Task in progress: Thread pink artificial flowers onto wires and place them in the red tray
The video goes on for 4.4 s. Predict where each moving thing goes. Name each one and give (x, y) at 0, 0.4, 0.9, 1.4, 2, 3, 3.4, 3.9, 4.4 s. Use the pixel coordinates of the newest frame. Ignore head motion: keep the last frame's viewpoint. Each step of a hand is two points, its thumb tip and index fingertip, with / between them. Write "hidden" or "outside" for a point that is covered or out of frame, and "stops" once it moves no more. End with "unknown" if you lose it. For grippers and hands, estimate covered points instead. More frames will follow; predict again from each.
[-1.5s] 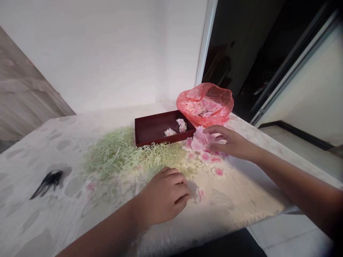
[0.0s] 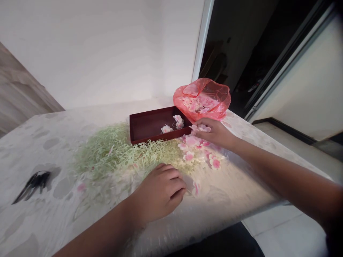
pink artificial flower: hidden hidden (192, 142) (172, 148) (170, 149) (175, 152) (169, 153) (164, 153) (166, 154)
left hand: (185, 190)/(186, 194) (185, 189)/(186, 194) (178, 180)/(182, 181) (170, 160)/(168, 146) (164, 154)/(162, 154) (167, 161)/(168, 148) (170, 156)/(168, 156) (166, 152)/(162, 157) (168, 154)/(164, 159)
right hand: (194, 133)/(194, 127) (192, 157)/(189, 148) (195, 139)/(197, 144) (175, 145)/(178, 152) (175, 142)/(182, 152) (172, 152)/(175, 159) (173, 155)/(177, 158) (181, 160)/(178, 159) (181, 159)/(180, 160)

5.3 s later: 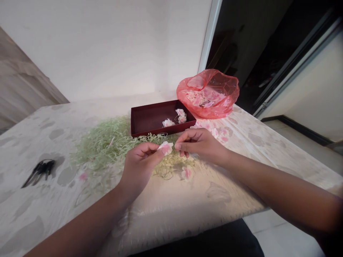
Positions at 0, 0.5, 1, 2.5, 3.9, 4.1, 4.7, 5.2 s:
wire sprig with pink flowers: (186, 173) (186, 173) (186, 173) (186, 173) (186, 173) (190, 173) (177, 165) (175, 167)
pink artificial flower: (166, 148) (167, 148) (168, 149) (171, 150) (179, 141) (179, 141) (177, 147) (176, 151)
left hand: (168, 149)/(164, 154) (169, 149)/(165, 153) (171, 151)/(166, 154) (174, 157)/(170, 156) (181, 175)/(186, 176) (183, 172)/(187, 176) (175, 157)/(178, 160) (174, 159)/(177, 167)
right hand: (176, 149)/(177, 147) (176, 147)/(175, 145) (176, 150)/(176, 150) (173, 154)/(177, 155) (177, 141)/(183, 149) (177, 141)/(184, 149) (176, 150)/(180, 153) (174, 155)/(181, 158)

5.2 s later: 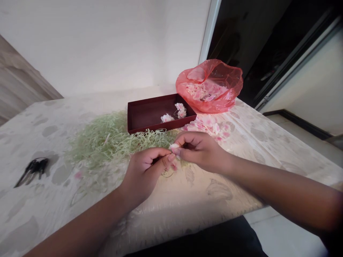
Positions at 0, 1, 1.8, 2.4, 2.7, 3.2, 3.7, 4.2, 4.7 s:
wire sprig with pink flowers: (174, 165) (184, 155) (192, 176) (191, 177) (191, 176) (190, 175) stops
pink artificial flower: (175, 148) (180, 138) hidden hidden hidden hidden hidden hidden hidden
pink artificial flower: hidden hidden hidden hidden (185, 136) (185, 136) (183, 137) (184, 134) (172, 148)
left hand: (173, 156)/(176, 165) (170, 161)/(175, 150) (187, 183)/(186, 185) (183, 177)/(183, 181) (183, 177)/(181, 181) (179, 175)/(178, 179) (179, 178)/(182, 177) (175, 166)/(178, 157) (167, 151)/(167, 153)
right hand: (173, 153)/(180, 156) (177, 139)/(184, 145) (185, 152)/(186, 153) (186, 151)/(187, 152) (188, 131)/(188, 130) (188, 127)/(183, 128) (187, 139)/(186, 142) (186, 129)/(185, 132) (180, 138)/(178, 139)

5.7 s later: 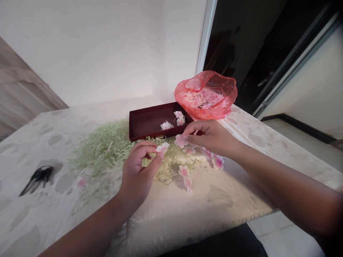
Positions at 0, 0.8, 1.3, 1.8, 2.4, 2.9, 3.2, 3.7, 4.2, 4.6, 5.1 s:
wire sprig with pink flowers: (187, 182) (187, 182) (187, 182) (187, 182) (187, 182) (187, 182) (187, 182) (187, 182) (187, 182) (187, 182) (181, 170)
pink artificial flower: (162, 148) (173, 152) (165, 150) (164, 151) (165, 153) (167, 154) (169, 155) (170, 155) (171, 153) (176, 148) (176, 149)
left hand: (162, 153)/(160, 155) (169, 161)/(174, 151) (163, 156)/(165, 153) (167, 155)/(164, 163) (170, 155)/(166, 167) (172, 159)/(167, 168) (173, 162)/(169, 166) (170, 159)/(170, 157) (170, 158)/(168, 159) (183, 181)/(185, 183) (170, 155)/(169, 161)
right hand: (183, 138)/(184, 139) (177, 145)/(176, 145) (177, 146)/(176, 147) (173, 152)/(172, 151) (174, 158)/(174, 157) (172, 158)/(173, 157) (172, 158)/(173, 158) (171, 157)/(172, 155) (172, 165)/(172, 157) (176, 149)/(177, 151) (174, 152)/(177, 156)

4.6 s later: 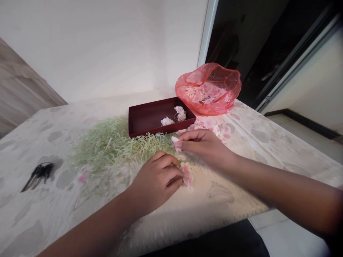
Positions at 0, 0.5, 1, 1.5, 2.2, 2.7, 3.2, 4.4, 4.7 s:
wire sprig with pink flowers: (188, 178) (181, 167) (181, 168) (180, 166) (178, 168) (177, 166) (176, 168) (174, 108) (163, 106)
pink artificial flower: (176, 144) (176, 145) (177, 145) (179, 145) (174, 149) (172, 148) (172, 150) hidden hidden
left hand: (183, 177)/(185, 179) (170, 152)/(169, 158) (170, 153)/(169, 160) (171, 152)/(170, 160) (170, 153)/(168, 162) (170, 154)/(170, 161) (169, 155)/(169, 165) (162, 152)/(163, 148) (163, 155)/(166, 154)
right hand: (176, 146)/(177, 147) (174, 148)/(177, 152) (175, 145)/(181, 151) (176, 146)/(182, 152) (172, 153)/(177, 158) (172, 150)/(174, 156) (172, 153)/(173, 159) (187, 114)/(185, 112) (192, 127)/(190, 127)

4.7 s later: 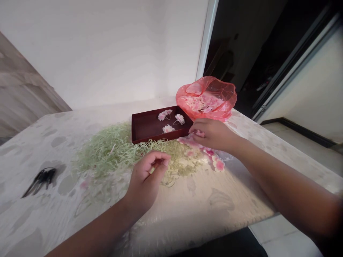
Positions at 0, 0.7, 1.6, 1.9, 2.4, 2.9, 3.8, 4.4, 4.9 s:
pink artificial flower: hidden (183, 136) (167, 162) (167, 163) (175, 164) (168, 155) stops
left hand: (165, 161)/(169, 160) (168, 164)/(172, 163) (167, 157)/(168, 164) (167, 157)/(167, 165) (175, 163)/(178, 163) (171, 157)/(163, 146) (169, 154)/(165, 156) stops
right hand: (192, 135)/(190, 134) (183, 134)/(187, 138) unknown

